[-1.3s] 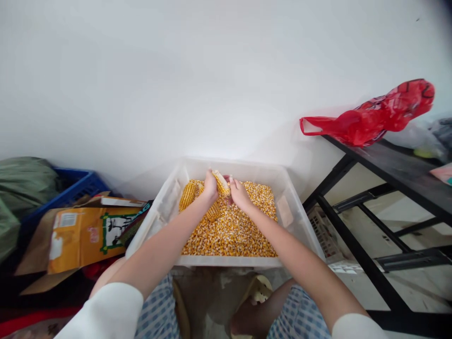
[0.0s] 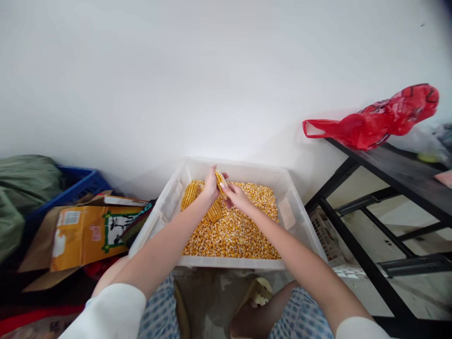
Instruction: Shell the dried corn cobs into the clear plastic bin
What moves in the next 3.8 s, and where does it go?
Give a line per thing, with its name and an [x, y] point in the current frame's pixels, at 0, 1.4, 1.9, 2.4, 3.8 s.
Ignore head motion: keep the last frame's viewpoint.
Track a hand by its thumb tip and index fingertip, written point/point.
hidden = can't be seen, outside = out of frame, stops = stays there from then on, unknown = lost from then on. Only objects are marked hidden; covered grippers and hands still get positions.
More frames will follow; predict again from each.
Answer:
dried corn cob: [221, 182] [228, 190] [231, 190] stops
left hand: [214, 164]/[222, 172] [222, 171]/[228, 174] [227, 172]/[232, 175] [228, 173]/[231, 179] [228, 174]/[232, 183]
right hand: [223, 185]/[219, 187] [233, 180]/[225, 184] stops

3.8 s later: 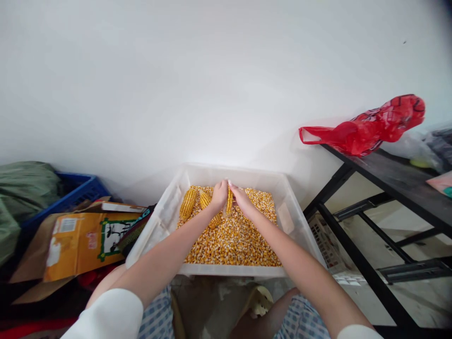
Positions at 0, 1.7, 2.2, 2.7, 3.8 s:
dried corn cob: [230, 199] [231, 199] [229, 194] [227, 195] [221, 193]
left hand: [227, 180]/[231, 188] [226, 182]/[228, 188] [223, 181]/[225, 187] [219, 180]/[227, 185] [216, 174]/[221, 179]

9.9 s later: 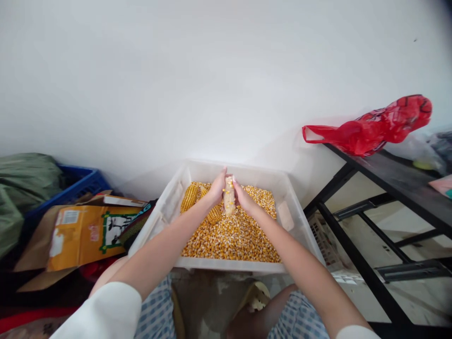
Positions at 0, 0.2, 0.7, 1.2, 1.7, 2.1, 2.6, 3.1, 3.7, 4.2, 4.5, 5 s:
dried corn cob: [229, 194] [229, 195] [223, 192] [221, 188] [216, 189] [215, 191] [189, 193] outside hidden hidden hidden hidden
dried corn cob: [212, 211] [212, 211] [212, 211] [212, 211] [212, 211] [212, 211] [212, 211] [212, 211] [212, 211] [212, 207] [219, 197] [228, 195]
left hand: [228, 166]/[233, 183] [229, 166]/[234, 182] [224, 165]/[229, 179] [218, 164]/[225, 176] [215, 166]/[218, 177] [213, 170]/[216, 179] [173, 168]/[181, 175] unknown
right hand: [236, 178]/[221, 189] [233, 179]/[220, 190] [222, 192]/[219, 198] [215, 206]/[217, 195] [221, 193]/[221, 197] [223, 193]/[223, 201] [230, 202]/[232, 208] [227, 219]/[227, 222] [227, 214]/[230, 214] [235, 211]/[235, 210] [233, 204]/[235, 204] [235, 211]/[235, 202]

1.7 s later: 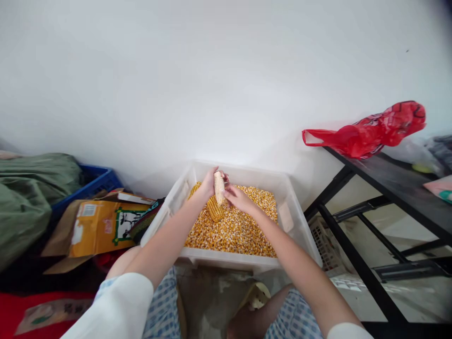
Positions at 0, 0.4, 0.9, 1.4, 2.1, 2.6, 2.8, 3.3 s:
dried corn cob: [219, 187] [218, 189] [195, 189] outside hidden hidden hidden hidden
dried corn cob: [214, 207] [214, 207] [214, 207] [214, 207] [214, 207] [215, 205] [222, 196] [230, 193]
left hand: [219, 166]/[221, 176] [217, 170]/[219, 178] [181, 166]/[188, 173] outside [188, 194]/[186, 198] [217, 186]/[213, 191] [224, 191]/[225, 184] [229, 191]/[233, 180]
right hand: [224, 191]/[224, 195] [225, 191]/[225, 199] [231, 200]/[234, 206] [229, 217]/[229, 220] [229, 212]/[232, 212] [237, 210]/[237, 210] [235, 203]/[237, 204] [237, 210]/[237, 201]

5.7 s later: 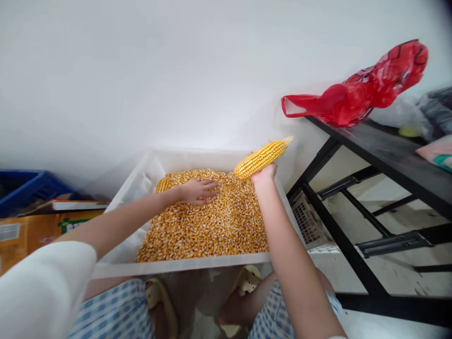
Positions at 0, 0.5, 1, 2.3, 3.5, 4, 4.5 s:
dried corn cob: hidden [252, 162] [206, 184] [188, 199] [188, 199] [189, 199] hidden
small green-handled tool: hidden [269, 166] [225, 167] [203, 187] [203, 193] [201, 196] [201, 196]
left hand: [209, 203]/[217, 198] [183, 178]/[183, 176] [212, 165]/[214, 164] [192, 168]/[196, 179] stops

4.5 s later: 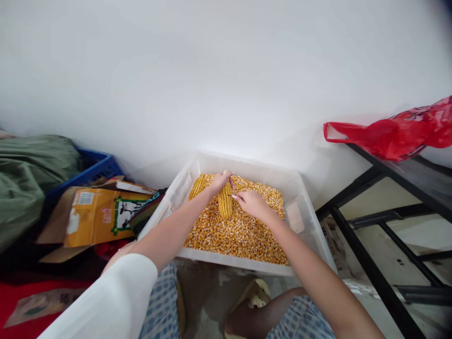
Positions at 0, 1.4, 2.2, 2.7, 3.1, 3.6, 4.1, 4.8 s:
dried corn cob: hidden [232, 208] [228, 200] [227, 201] [227, 201] [232, 207] [232, 200] [226, 197]
right hand: [235, 197]/[238, 202] [243, 204]/[246, 210] [239, 197]/[242, 205] [235, 197]/[238, 203] [235, 199]/[239, 205] [243, 204]/[248, 210] [240, 219]/[244, 223] [236, 195]/[239, 203]

